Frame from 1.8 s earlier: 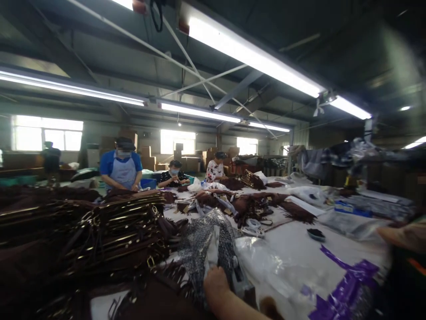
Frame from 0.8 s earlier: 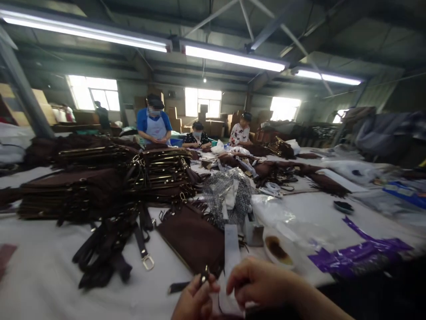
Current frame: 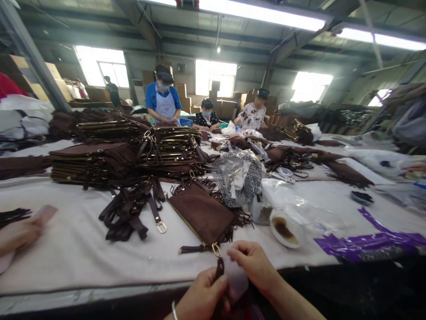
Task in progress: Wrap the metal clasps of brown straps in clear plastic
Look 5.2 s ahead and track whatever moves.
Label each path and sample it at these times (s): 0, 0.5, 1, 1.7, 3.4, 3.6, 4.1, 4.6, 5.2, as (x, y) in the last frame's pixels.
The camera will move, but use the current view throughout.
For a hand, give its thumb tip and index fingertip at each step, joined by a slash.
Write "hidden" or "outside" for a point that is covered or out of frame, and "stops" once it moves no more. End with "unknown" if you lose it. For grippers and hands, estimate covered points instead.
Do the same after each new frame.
brown strap with metal clasp: (220, 269) (208, 253) (215, 252) (212, 254) (238, 266) (242, 278) (241, 282) (236, 268) (230, 273)
clear plastic sleeve: (234, 274) (239, 297) (234, 299) (230, 298) (246, 283) (250, 293) (248, 295) (240, 277) (232, 276)
left hand: (232, 276)/(235, 289) (218, 258)/(217, 254) (223, 251)/(221, 247) (220, 253)/(218, 250) (231, 239)/(232, 242) (241, 255)/(243, 260) (229, 243)/(232, 246) (228, 245)/(231, 250) (216, 244)/(213, 242)
right hand: (228, 251)/(234, 263) (231, 277)/(241, 286) (228, 284)/(235, 293) (226, 285)/(231, 295) (245, 273)/(253, 291) (239, 263)/(245, 280) (241, 270)/(252, 291) (226, 241)/(230, 256) (220, 245)/(226, 261)

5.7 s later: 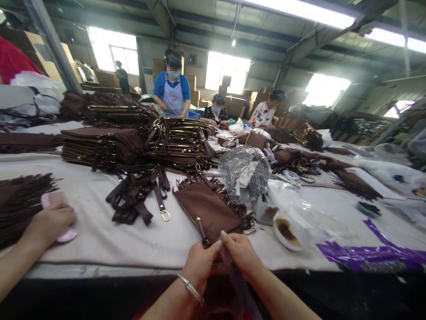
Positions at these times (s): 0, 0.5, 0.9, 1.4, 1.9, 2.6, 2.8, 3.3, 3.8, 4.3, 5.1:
brown strap with metal clasp: (230, 269) (232, 274) (228, 271) (233, 278) (207, 262) (167, 303) (156, 301) (163, 306) (172, 297) (174, 298) (175, 294)
clear plastic sleeve: (233, 276) (232, 274) (228, 271) (228, 267) (207, 260) (171, 296) (160, 295) (167, 298) (177, 283) (179, 282) (180, 273)
left hand: (226, 241)/(225, 243) (224, 241)/(221, 241) (222, 237)/(219, 244) (212, 231)/(211, 235) unknown
right hand: (221, 232)/(225, 249) (224, 247)/(227, 263) (217, 242)/(222, 257) (223, 255)/(224, 268) (206, 228)/(206, 237) (180, 271)/(184, 279) (176, 262)/(180, 270) (178, 263)/(181, 276) (188, 248)/(190, 263) (192, 246)/(196, 258) (184, 280)/(183, 286)

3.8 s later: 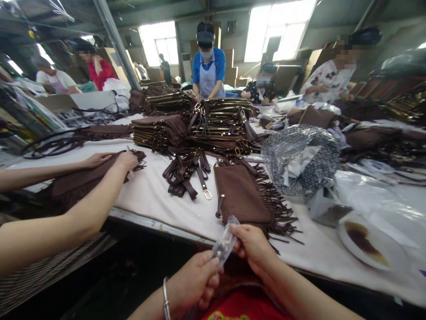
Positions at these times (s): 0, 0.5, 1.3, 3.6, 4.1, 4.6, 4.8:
brown strap with metal clasp: (217, 262) (218, 263) (219, 260) hidden hidden hidden (226, 229)
clear plastic sleeve: (221, 252) (222, 251) (223, 244) hidden hidden hidden (228, 221)
left hand: (222, 256)/(220, 269) (223, 249)/(225, 262) (220, 248)/(225, 262) unknown
right hand: (230, 225)/(231, 238) (233, 224)/(237, 236) (228, 252)/(226, 256) (357, 198)/(350, 203) (350, 206)/(347, 211) (345, 216)/(342, 223) (294, 229)/(299, 243)

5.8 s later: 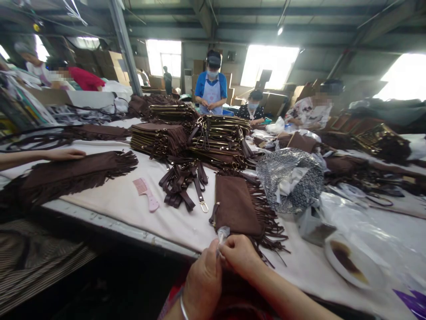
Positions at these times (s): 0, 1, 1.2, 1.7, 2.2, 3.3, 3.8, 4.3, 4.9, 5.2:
brown strap with metal clasp: hidden (221, 263) (221, 262) (218, 269) (221, 270) (230, 286) (232, 287) (231, 286) (231, 288) (230, 292)
clear plastic sleeve: (221, 242) (224, 253) (223, 252) (222, 258) (225, 259) (232, 274) (233, 275) (233, 270) (235, 272) (232, 277)
left hand: (216, 258)/(215, 243) (226, 258)/(222, 263) (225, 257)/(222, 260) (224, 257)/(222, 261) (225, 256)/(227, 254) (231, 258)/(229, 272) (227, 259)/(227, 273) (227, 260)/(228, 274) (230, 266)/(233, 272) (239, 247)/(230, 263)
right hand: (221, 247)/(224, 257) (231, 258)/(227, 253) (231, 258)/(228, 255) (229, 260)/(229, 257) (223, 260)/(225, 255) (238, 265)/(235, 272) (228, 270)/(232, 286) (225, 272)/(232, 287) (230, 275)/(228, 287) (230, 279)/(229, 288)

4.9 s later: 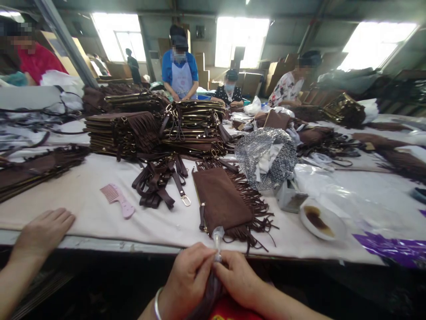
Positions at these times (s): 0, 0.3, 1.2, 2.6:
brown strap with metal clasp: (214, 277) (214, 281) (215, 277) (217, 269)
left hand: (211, 257)/(216, 261) (220, 236)/(212, 254) (221, 234)/(214, 245) (197, 236)/(204, 235)
right hand: (213, 265)/(212, 277) (213, 268)/(214, 277) (220, 257)/(218, 262) (222, 273)/(221, 286)

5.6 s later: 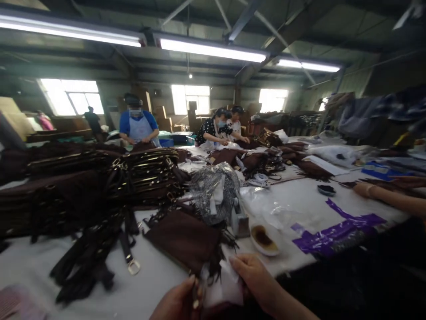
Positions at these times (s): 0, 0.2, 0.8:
brown fringed pouch: (183, 238) (182, 243) (176, 247)
small clear plastic sheet: (225, 286) (211, 299) (204, 287)
left hand: (198, 278)/(201, 288) (194, 284)/(197, 292) (201, 290)/(202, 304)
right hand: (231, 256)/(238, 275) (206, 268)/(217, 285) (207, 271)/(210, 285)

